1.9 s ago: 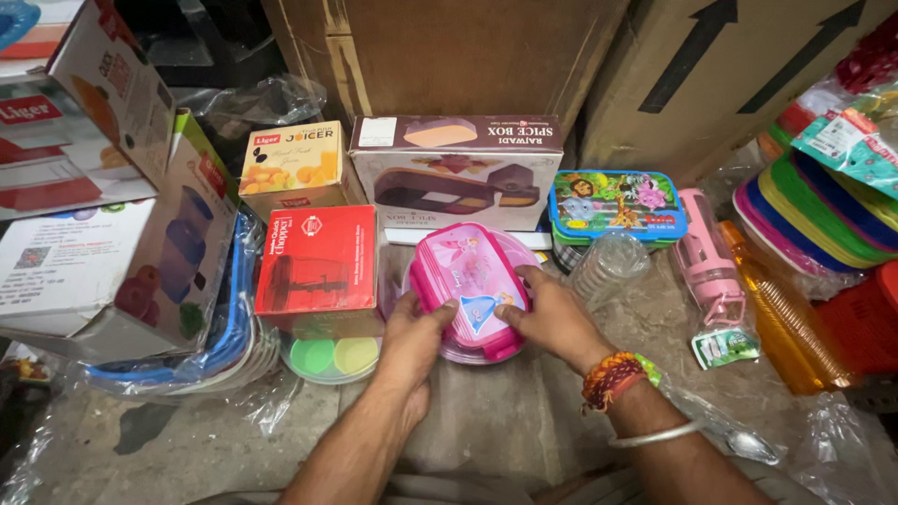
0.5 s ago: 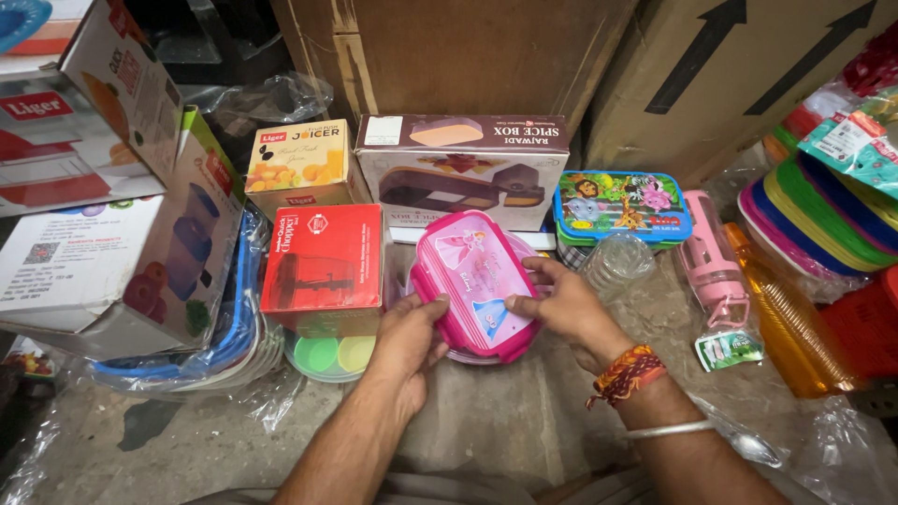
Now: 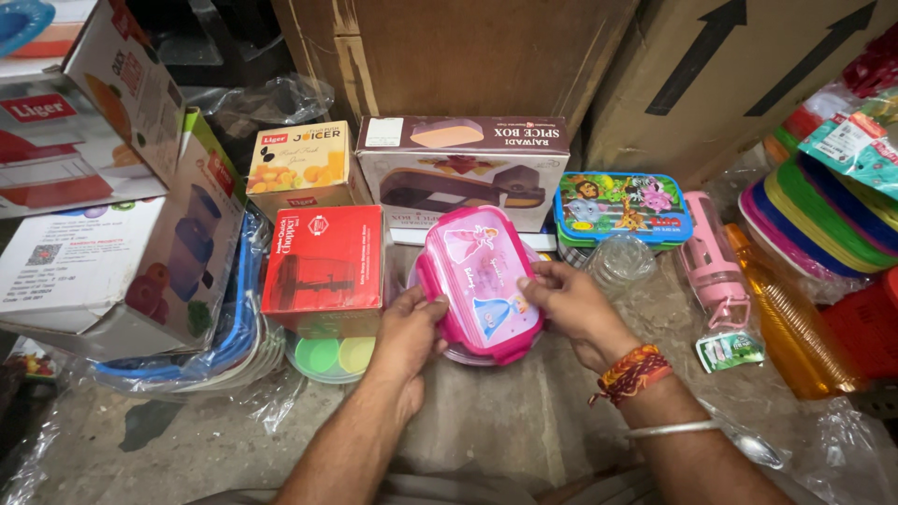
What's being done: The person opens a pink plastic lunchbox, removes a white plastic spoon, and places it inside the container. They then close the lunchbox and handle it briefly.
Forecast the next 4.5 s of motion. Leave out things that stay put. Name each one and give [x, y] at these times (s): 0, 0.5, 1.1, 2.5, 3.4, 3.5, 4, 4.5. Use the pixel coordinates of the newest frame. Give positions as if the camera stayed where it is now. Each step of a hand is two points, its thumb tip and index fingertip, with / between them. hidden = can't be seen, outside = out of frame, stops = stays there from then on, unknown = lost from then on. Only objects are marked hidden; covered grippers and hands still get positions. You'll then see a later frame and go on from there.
pink princess-print lunchbox lid: [481, 281] [476, 286] [488, 293] [490, 274] [482, 246] [484, 250] [492, 259] [469, 246]
left hand: [440, 300]/[437, 288] [448, 322]/[441, 314] [517, 368]/[512, 390] [436, 298]/[429, 282] [413, 256]/[408, 228] [409, 255]/[423, 233] [422, 267]/[445, 241] [372, 233]/[412, 214]
right hand: [521, 283]/[525, 270] [530, 270]/[528, 259] [519, 290]/[537, 248] [521, 274]/[552, 238] [553, 253]/[566, 203] [538, 250]/[557, 204] [435, 327]/[444, 261] [469, 309]/[477, 286]

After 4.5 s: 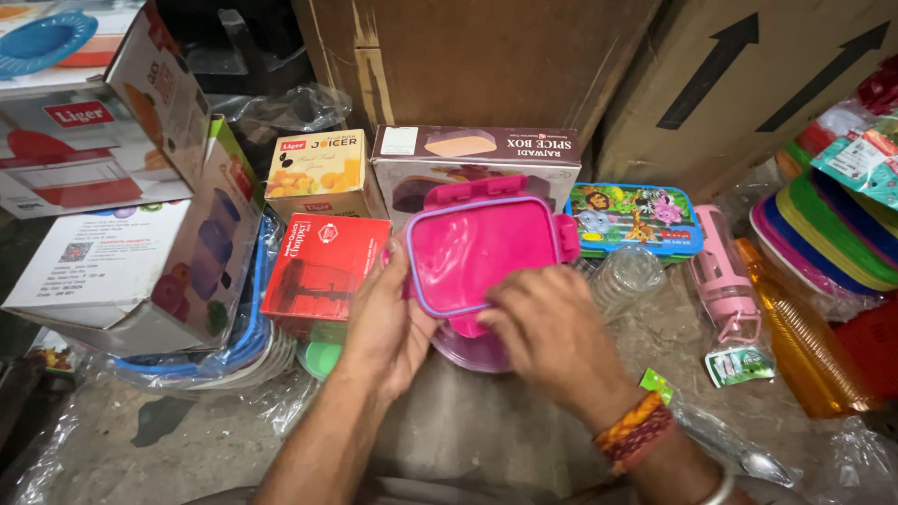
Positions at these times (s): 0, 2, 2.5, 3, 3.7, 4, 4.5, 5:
pink princess-print lunchbox lid: [484, 255] [487, 296] [491, 289] [478, 272] [488, 275] [504, 293] [496, 287] [532, 265]
left hand: [391, 240]/[429, 222] [516, 227]/[515, 238] [483, 204]/[499, 204] [426, 250]/[451, 243] [409, 242]/[451, 251] [436, 261]/[466, 260] [435, 253]/[465, 254] [451, 249]/[412, 212]

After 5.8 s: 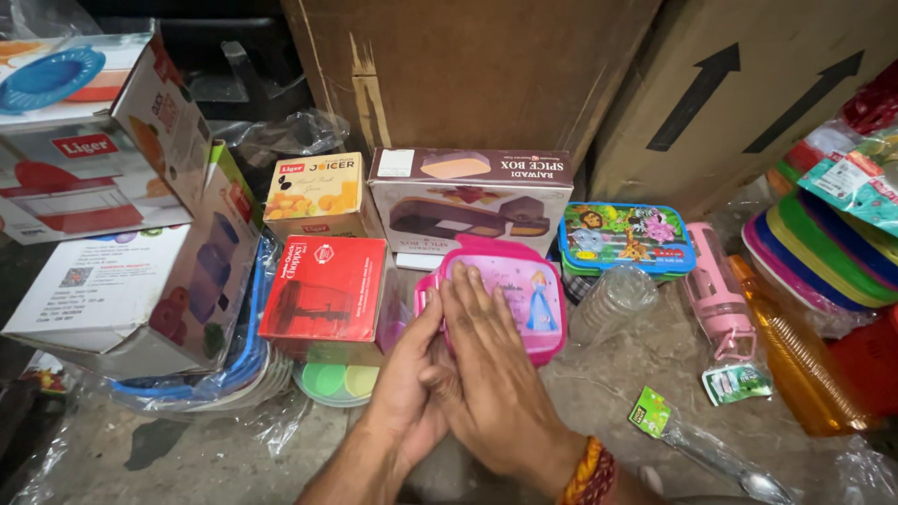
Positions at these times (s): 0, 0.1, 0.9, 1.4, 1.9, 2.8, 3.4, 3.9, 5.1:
pink princess-print lunchbox lid: [501, 303] [502, 298] [519, 313] [505, 312] [480, 304] [479, 273] [479, 256] [461, 261] [487, 299]
left hand: [431, 297]/[474, 287] [429, 286]/[473, 276] [441, 310]/[479, 301] [432, 296]/[476, 285] [404, 294]/[452, 279] [428, 288]/[434, 257] [432, 290]/[428, 269] [433, 298]/[434, 272] [466, 327]/[474, 306]
right hand: [420, 370]/[448, 278] [428, 367]/[451, 273] [412, 388]/[456, 282] [437, 360]/[468, 281] [489, 300]/[524, 243] [552, 263]/[541, 260] [554, 269]/[546, 247] [598, 278]/[619, 249] [544, 277]/[565, 234]

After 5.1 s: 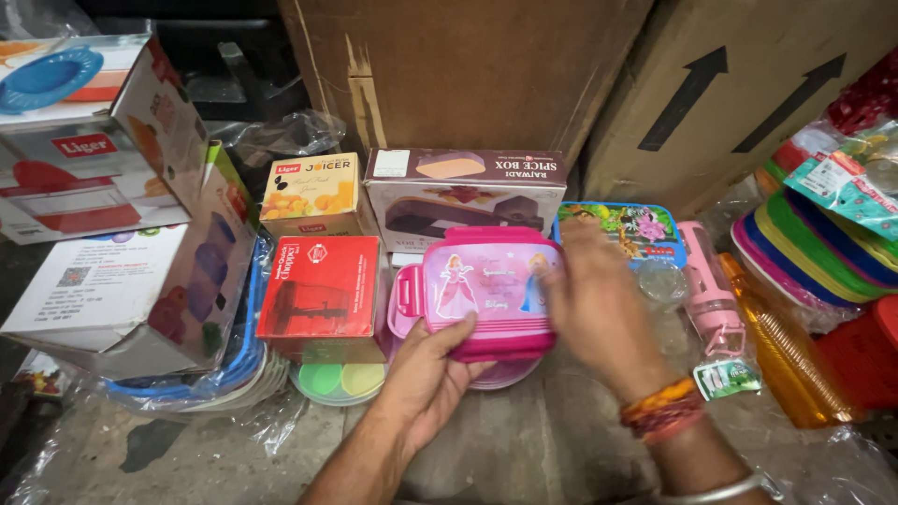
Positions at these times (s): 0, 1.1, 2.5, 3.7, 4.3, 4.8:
pink princess-print lunchbox lid: [490, 292] [488, 343] [491, 335] [495, 299] [488, 279] [500, 288]
left hand: [469, 320]/[476, 299] [437, 284]/[481, 296] [426, 288]/[486, 287] [368, 255]/[456, 254] [407, 275]/[446, 259] [419, 291]/[458, 283]
right hand: [545, 270]/[566, 228] [468, 322]/[488, 258] [444, 322]/[478, 242] [551, 251]/[534, 247] [538, 265]/[591, 227] [431, 347]/[458, 270]

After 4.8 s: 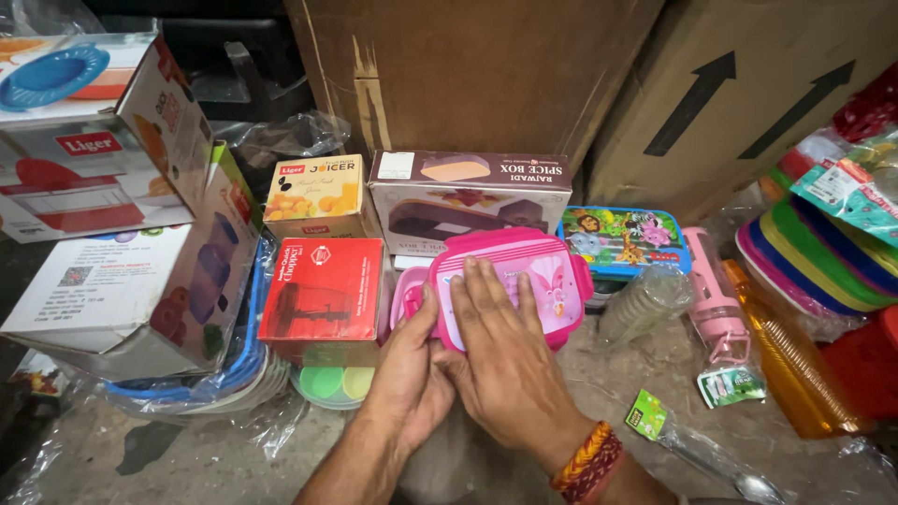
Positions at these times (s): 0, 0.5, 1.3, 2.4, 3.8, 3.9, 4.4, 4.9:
pink princess-print lunchbox lid: [505, 290] [500, 300] [515, 321] [530, 317] [495, 309] [489, 287] [460, 262] [493, 308]
left hand: [424, 292]/[462, 284] [420, 287]/[460, 277] [437, 293]/[477, 287] [455, 305]/[487, 296] [450, 288]/[483, 273] [441, 286]/[475, 271] [405, 274]/[434, 246] [425, 282]/[469, 280]
right hand: [436, 349]/[464, 272] [490, 304]/[543, 238] [491, 303]/[548, 235] [439, 363]/[474, 267] [478, 320]/[520, 248] [438, 361]/[468, 274] [519, 278]/[514, 272] [544, 285]/[547, 261]

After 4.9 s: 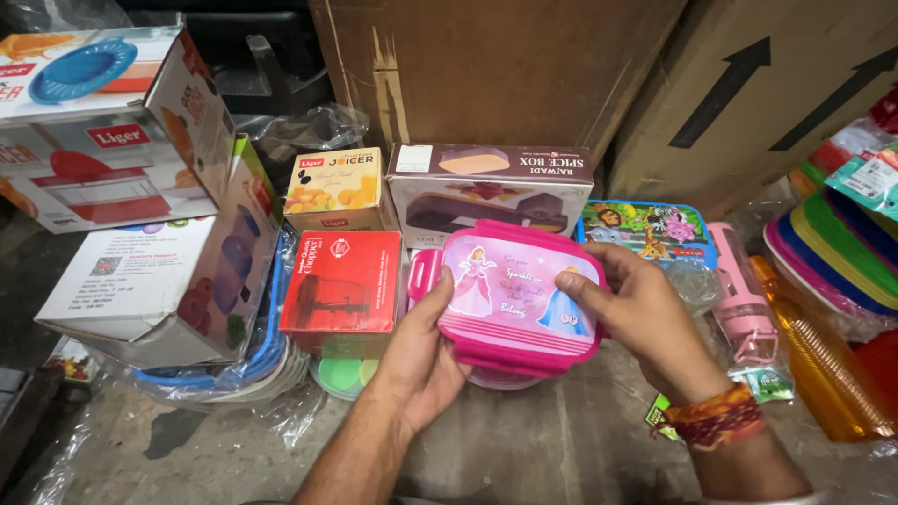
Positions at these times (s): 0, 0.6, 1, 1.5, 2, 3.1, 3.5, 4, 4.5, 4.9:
pink princess-print lunchbox lid: [514, 299] [516, 285] [509, 279] [541, 306] [503, 289] [522, 305] [520, 291] [525, 285] [487, 261] [502, 294]
left hand: [446, 272]/[490, 271] [436, 275]/[488, 265] [435, 268]/[492, 265] [457, 276]/[512, 288] [422, 273]/[477, 263] [476, 293]/[486, 274] [461, 276]/[494, 262] [464, 282]/[494, 266] [423, 263]/[457, 243] [417, 260]/[452, 245]
right hand: [566, 277]/[569, 253] [476, 331]/[512, 251] [452, 367]/[477, 277] [466, 349]/[494, 261] [551, 272]/[587, 241] [564, 265]/[564, 240] [531, 276]/[566, 219] [461, 334]/[499, 241] [540, 275]/[535, 273] [559, 292]/[551, 260]

